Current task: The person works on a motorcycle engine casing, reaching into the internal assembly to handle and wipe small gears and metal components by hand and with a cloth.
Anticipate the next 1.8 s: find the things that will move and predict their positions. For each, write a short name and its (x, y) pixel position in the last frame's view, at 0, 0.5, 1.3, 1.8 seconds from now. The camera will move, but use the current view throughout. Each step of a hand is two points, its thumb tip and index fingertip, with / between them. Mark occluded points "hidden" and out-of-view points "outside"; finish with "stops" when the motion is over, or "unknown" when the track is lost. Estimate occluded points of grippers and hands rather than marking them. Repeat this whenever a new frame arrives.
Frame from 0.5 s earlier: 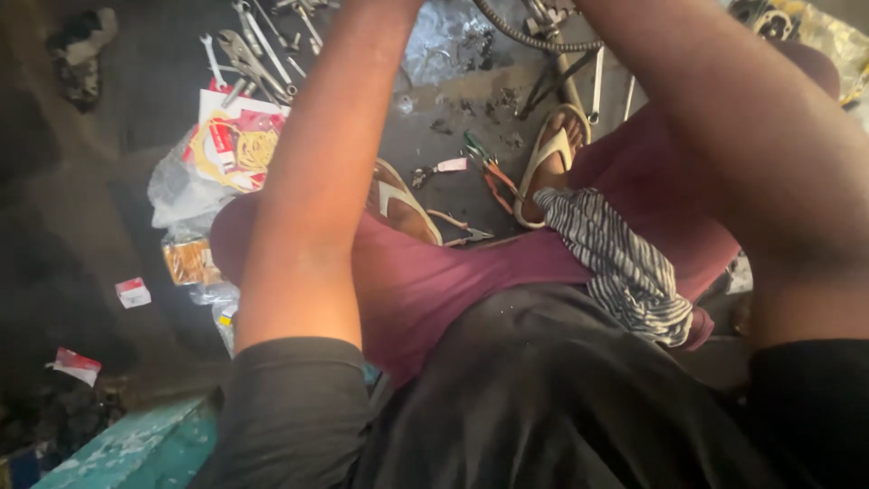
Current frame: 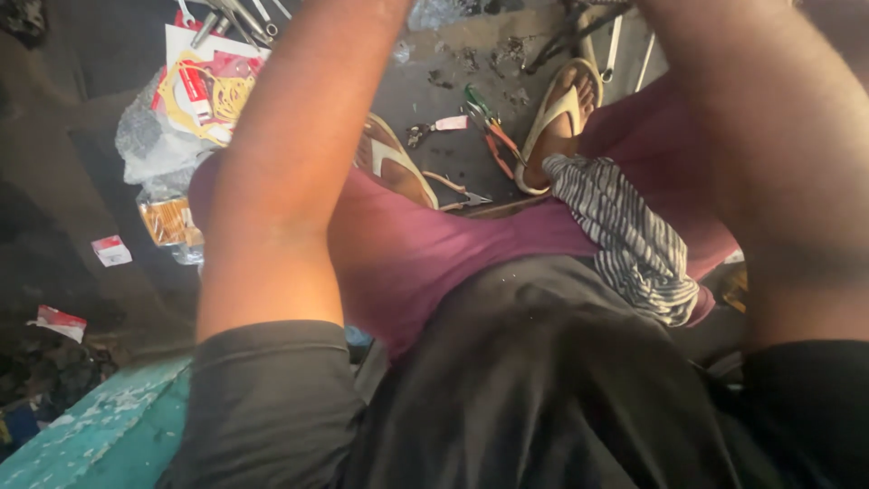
black and white striped cloth: (626, 236) (595, 278) (436, 162) (530, 70)
right hand: (588, 84)/(587, 42) (620, 306)/(604, 290) (693, 157)/(692, 161) (650, 189)/(657, 183)

